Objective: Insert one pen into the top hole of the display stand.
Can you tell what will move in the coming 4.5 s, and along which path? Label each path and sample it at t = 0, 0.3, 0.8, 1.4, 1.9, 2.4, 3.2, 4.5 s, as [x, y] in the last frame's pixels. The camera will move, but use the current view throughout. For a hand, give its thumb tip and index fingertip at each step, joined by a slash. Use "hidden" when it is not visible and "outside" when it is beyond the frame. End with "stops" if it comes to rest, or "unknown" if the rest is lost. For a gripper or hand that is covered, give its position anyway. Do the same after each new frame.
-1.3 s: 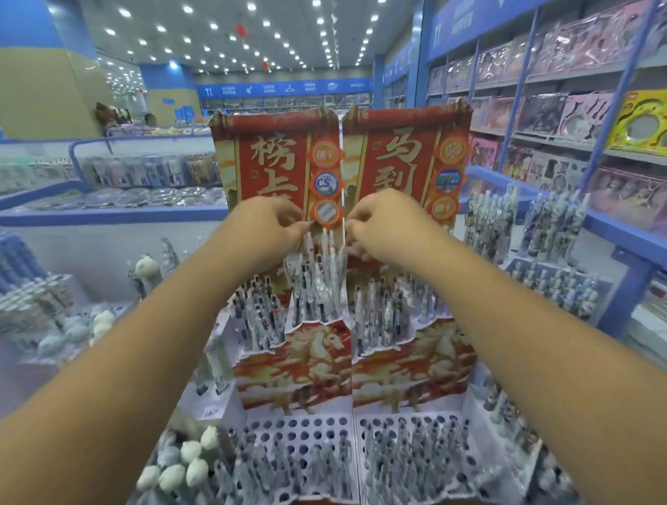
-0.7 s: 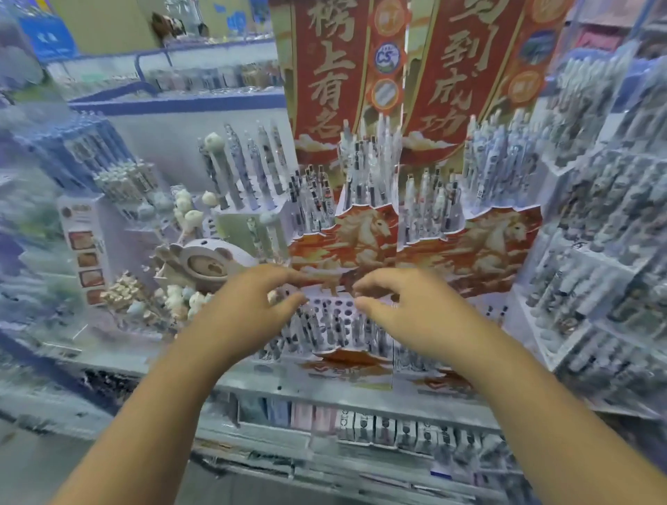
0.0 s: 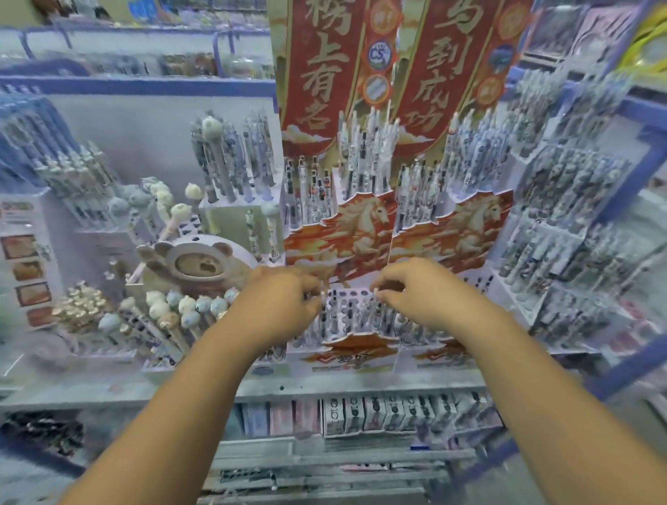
white wrapped pen: [325, 312] [323, 290] [334, 239] [368, 105] [371, 68] [367, 122] [369, 150] hidden
white wrapped pen: [375, 310] [382, 293] [397, 241] [456, 126] [398, 81] [386, 129] [377, 148] hidden
left hand: [321, 291]/[323, 291] [318, 261]/[320, 270] [321, 207]/[333, 205] [357, 52]/[367, 55] [370, 25]/[372, 30] [365, 88]/[366, 94] [375, 125]/[370, 132] [314, 320]/[305, 306]
right hand: [378, 286]/[369, 286] [379, 261]/[375, 267] [419, 205]/[404, 206] [486, 67]/[476, 56] [416, 37]/[408, 26] [397, 87]/[386, 88] [382, 114]/[376, 122] [333, 312]/[325, 290]

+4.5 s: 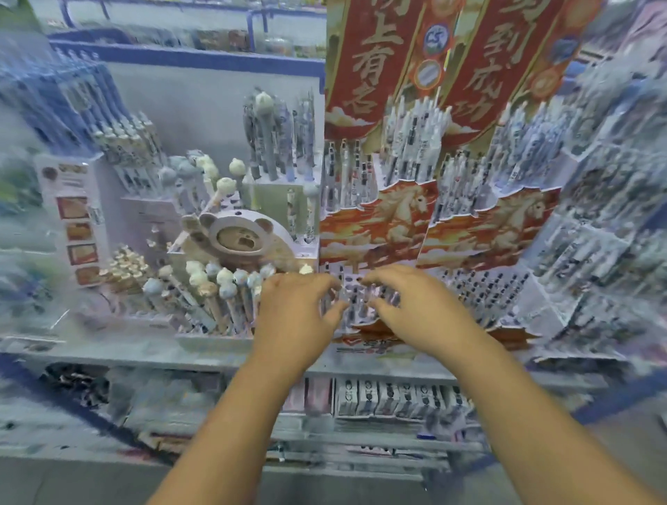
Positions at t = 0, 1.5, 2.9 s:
white wrapped pen: hidden [482, 34] [410, 137]
left hand: [347, 301]/[339, 287] outside [427, 91]/[406, 101]
right hand: [367, 295]/[359, 274] [461, 258]/[446, 234] [444, 254]/[441, 218]

